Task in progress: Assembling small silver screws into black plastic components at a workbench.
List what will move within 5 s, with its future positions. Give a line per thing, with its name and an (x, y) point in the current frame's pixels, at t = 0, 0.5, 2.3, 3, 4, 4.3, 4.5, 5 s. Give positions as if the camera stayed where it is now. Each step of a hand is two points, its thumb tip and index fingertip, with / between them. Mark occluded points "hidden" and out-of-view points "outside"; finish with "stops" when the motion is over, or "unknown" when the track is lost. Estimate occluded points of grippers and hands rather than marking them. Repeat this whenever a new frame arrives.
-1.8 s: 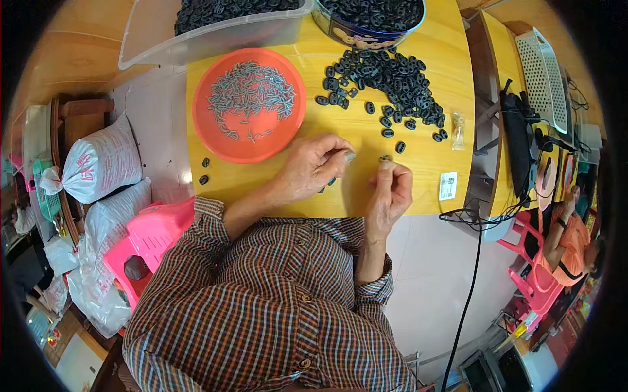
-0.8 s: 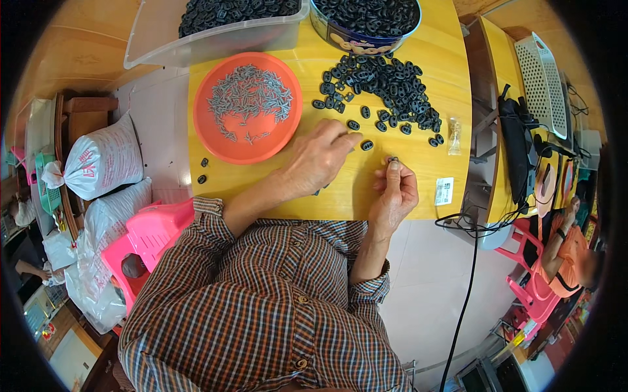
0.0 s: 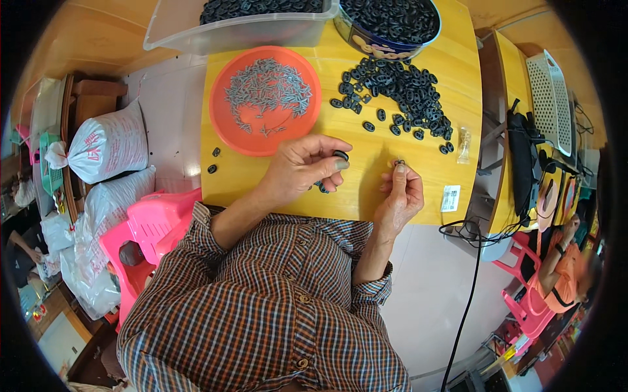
small black plastic insert: (399, 163) (384, 172) (371, 172) (370, 172) (369, 171) (368, 171) (367, 170) (360, 173)
black oval plastic shell: (341, 155) (353, 160) (362, 159) (363, 164) (363, 166) (363, 167) (363, 166) (358, 170)
left hand: (338, 160)/(347, 152) (347, 166)/(359, 152) (358, 172)/(368, 153) (359, 177)/(369, 157) (357, 173)/(370, 159) (358, 173)/(368, 161) (357, 172)/(367, 159) (349, 174)/(360, 163)
right hand: (403, 166)/(399, 168) (390, 178)/(384, 176) (375, 176)/(371, 177) (373, 175)/(369, 178) (374, 174)/(369, 178) (373, 174)/(368, 178) (371, 175)/(367, 177) (366, 176)/(363, 176)

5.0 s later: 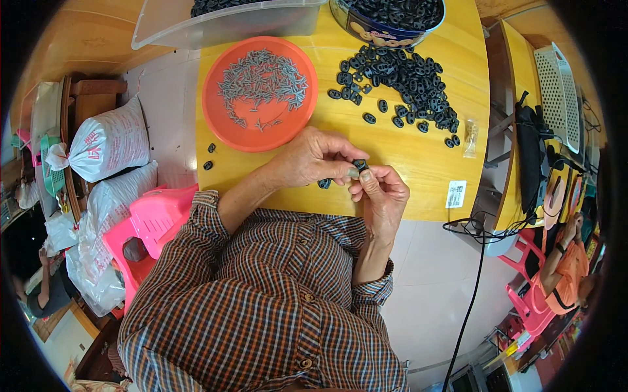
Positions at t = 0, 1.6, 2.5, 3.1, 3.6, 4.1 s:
black oval plastic shell: (359, 165) (338, 165) hidden hidden hidden hidden
black oval plastic shell: (369, 118) (369, 118) (359, 138) (357, 133) stops
left hand: (350, 169)/(362, 157) (332, 172)/(335, 162) (357, 138)/(361, 135) (357, 137)/(362, 128) (356, 136)/(360, 129) (354, 133)/(363, 124)
right hand: (368, 171)/(365, 171) (379, 129)/(383, 125) (396, 142)/(399, 131) (404, 138)/(409, 135) (400, 114)/(404, 108) (393, 131)/(397, 131)

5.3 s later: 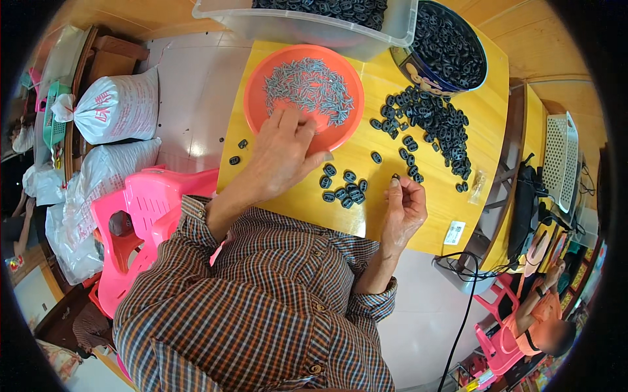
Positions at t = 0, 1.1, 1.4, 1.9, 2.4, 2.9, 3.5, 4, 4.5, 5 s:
small black plastic insert: (395, 177) (369, 164) (369, 165) (368, 164) (368, 164) (365, 163) (381, 165) (377, 162) (382, 165) (388, 170)
left hand: (317, 144)/(316, 125) (352, 127)/(355, 119) (355, 129)/(360, 121) (346, 141)/(347, 121) (353, 141)/(368, 125) (339, 144)/(352, 125) (359, 159)/(369, 145) (354, 156)/(366, 144) (352, 154)/(360, 142) (371, 156)/(368, 152)
right hand: (397, 181)/(399, 181) (369, 171)/(373, 170) (370, 171)/(373, 169) (370, 171)/(372, 169) (370, 172)/(373, 170) (370, 168)/(372, 165) (381, 171)/(383, 166) (379, 169)/(381, 163) (383, 172)/(386, 168) (389, 175)/(389, 174)

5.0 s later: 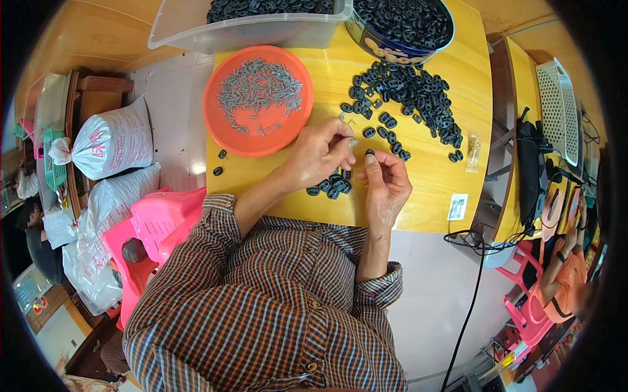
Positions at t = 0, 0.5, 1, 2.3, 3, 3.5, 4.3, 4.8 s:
small black plastic insert: (370, 153) (373, 157) (372, 158) (368, 157) (369, 159) (372, 159) (369, 160) (386, 162)
small silver screw: (354, 140) (363, 148) (365, 156) (363, 156) (365, 158) (369, 158) (367, 159) (383, 161)
left hand: (350, 142)/(346, 139) (357, 148)/(362, 140) (357, 155)/(364, 149) (359, 153)/(361, 155) (360, 154)/(362, 156) (361, 155)/(366, 155) (360, 156)/(360, 161) (363, 139)/(365, 131)
right hand: (371, 158)/(372, 156) (377, 163)/(376, 159) (377, 163)/(375, 159) (372, 163)/(369, 162) (373, 164)/(369, 164) (377, 165)/(371, 168) (370, 166)/(367, 169) (390, 166)/(384, 171)

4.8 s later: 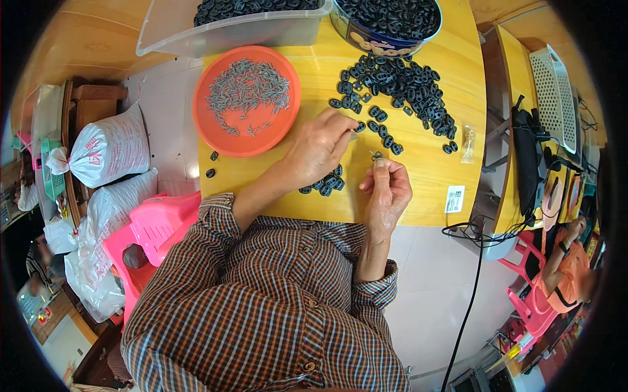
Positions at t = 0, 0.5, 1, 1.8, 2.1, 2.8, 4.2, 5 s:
black oval plastic shell: (359, 126) (363, 130) (361, 135) (362, 147) (362, 143) (362, 148) (358, 159) (354, 170)
small black plastic insert: (378, 156) (379, 155) (379, 156) (381, 157) (377, 157) (374, 158) (362, 163) (357, 174)
left hand: (353, 134)/(354, 126) (358, 136)/(361, 127) (353, 132)/(362, 133) (356, 151)/(368, 138) (357, 150)/(370, 137) (360, 158)/(366, 142) (352, 165)/(363, 152) (347, 174)/(359, 165)
right hand: (382, 160)/(376, 165) (384, 161)/(378, 164) (384, 160)/(378, 165) (386, 161)/(379, 166) (382, 162)/(376, 166) (377, 162)/(373, 165) (367, 167)/(365, 170) (359, 174)/(361, 176)

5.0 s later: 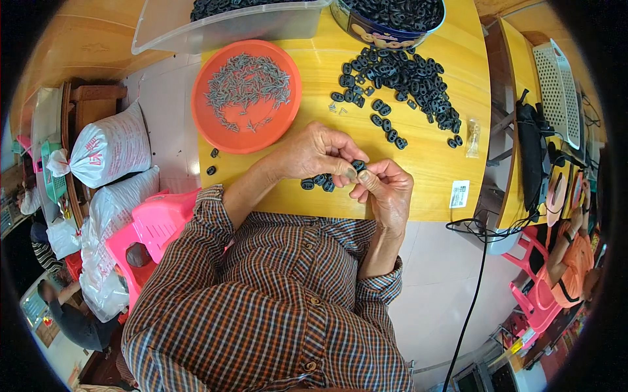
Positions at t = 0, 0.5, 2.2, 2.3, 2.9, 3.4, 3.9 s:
black oval plastic shell: (358, 166) (354, 165) (343, 165) stops
left hand: (351, 169)/(363, 160) (347, 172)/(357, 163) (342, 116)/(339, 112) (342, 116)/(339, 112) (350, 127)/(353, 124) (349, 135)/(355, 128) (347, 130)/(348, 127)
right hand: (363, 170)/(365, 172) (360, 170)/(361, 169) (358, 166)/(357, 166) (358, 166)/(358, 166) (381, 152)/(384, 152) (381, 145)/(384, 144) (371, 108)/(374, 100)

